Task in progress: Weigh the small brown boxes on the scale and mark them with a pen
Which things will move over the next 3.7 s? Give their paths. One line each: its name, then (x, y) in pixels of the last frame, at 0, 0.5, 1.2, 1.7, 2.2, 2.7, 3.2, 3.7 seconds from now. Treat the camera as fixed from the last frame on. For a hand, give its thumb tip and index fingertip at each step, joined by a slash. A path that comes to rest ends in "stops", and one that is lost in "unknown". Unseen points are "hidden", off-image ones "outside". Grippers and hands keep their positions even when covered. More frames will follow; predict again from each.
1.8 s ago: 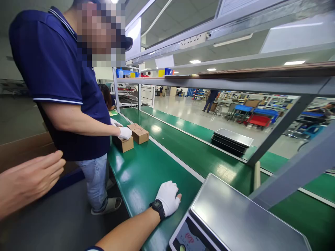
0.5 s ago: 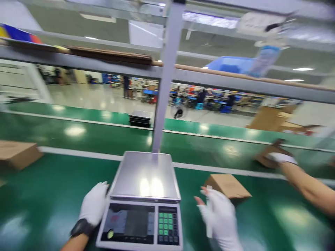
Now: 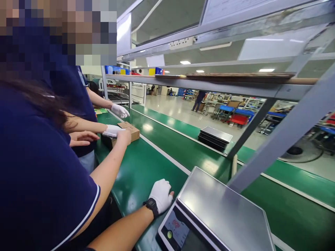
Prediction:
white pen: hidden hidden outside outside (287, 200) (283, 201) (280, 197) (279, 197)
left hand: (171, 193)/(170, 191) (169, 193)/(169, 189) (169, 191)/(167, 190) (221, 207)/(207, 184) (231, 229)/(230, 213) (229, 227)/(230, 213) (228, 226)/(230, 212) (227, 225)/(228, 212)

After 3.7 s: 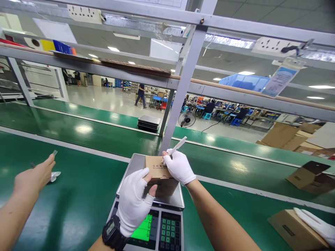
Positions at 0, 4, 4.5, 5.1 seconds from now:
small brown cardboard box: (161, 176) hidden (37, 145) (37, 145)
small brown cardboard box: (293, 229) (201, 179) (155, 174) (155, 174)
white pen: (175, 149) (218, 178) (210, 195) (203, 208)
right hand: (165, 152)/(165, 160) (200, 180)/(209, 164) (187, 195)/(187, 194) (191, 201)/(188, 211)

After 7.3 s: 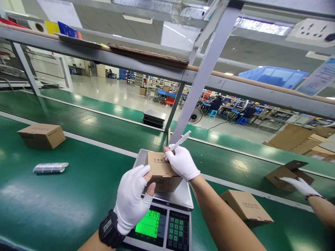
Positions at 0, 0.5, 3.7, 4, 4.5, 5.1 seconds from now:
small brown cardboard box: (163, 172) (163, 172) hidden (22, 145) stops
small brown cardboard box: (247, 208) (247, 208) (214, 189) (169, 176) stops
white pen: (178, 143) (179, 144) (239, 193) (219, 204) (210, 217) (222, 182)
right hand: (166, 148)/(167, 157) (167, 148)/(168, 156) (221, 187)/(232, 176) (197, 185)/(201, 172) (197, 207)/(193, 208) (206, 175)/(200, 182)

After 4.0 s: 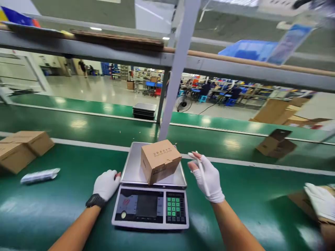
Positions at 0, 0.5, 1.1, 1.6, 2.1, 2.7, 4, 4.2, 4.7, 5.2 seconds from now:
small brown cardboard box: (160, 161) (160, 161) (160, 161) (148, 160) (146, 159) (146, 158) (92, 162) (83, 160) stops
small brown cardboard box: (307, 204) (307, 204) (307, 204) (307, 204) (307, 204) (307, 204) (307, 204) (307, 204) (225, 181) (154, 162)
white pen: (202, 174) (200, 188) (203, 156) (164, 134) (159, 132) (161, 131) hidden hidden hidden hidden
left hand: (114, 177)/(111, 182) (114, 175)/(111, 183) (133, 161)/(123, 149) (145, 161)/(132, 140) (146, 162)/(133, 141) (145, 162)/(132, 141) (100, 172)/(88, 166) (106, 180)/(105, 176) (108, 183)/(107, 181) (108, 183)/(107, 182)
right hand: (183, 163)/(186, 152) (188, 182)/(186, 185) (190, 153)/(187, 160) (151, 139)/(154, 146) (149, 137)/(150, 145) (151, 137)/(152, 144) unknown

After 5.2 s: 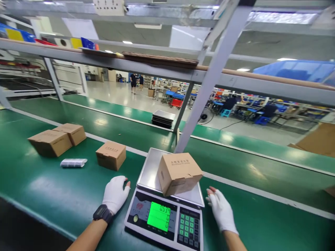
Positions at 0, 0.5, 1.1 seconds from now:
white pen: hidden (226, 221) (218, 200)
left hand: (127, 182)/(126, 180) (127, 183)/(125, 181) (164, 190)/(155, 167)
right hand: (210, 191)/(209, 189) (216, 203)/(213, 200) (206, 179)/(202, 172)

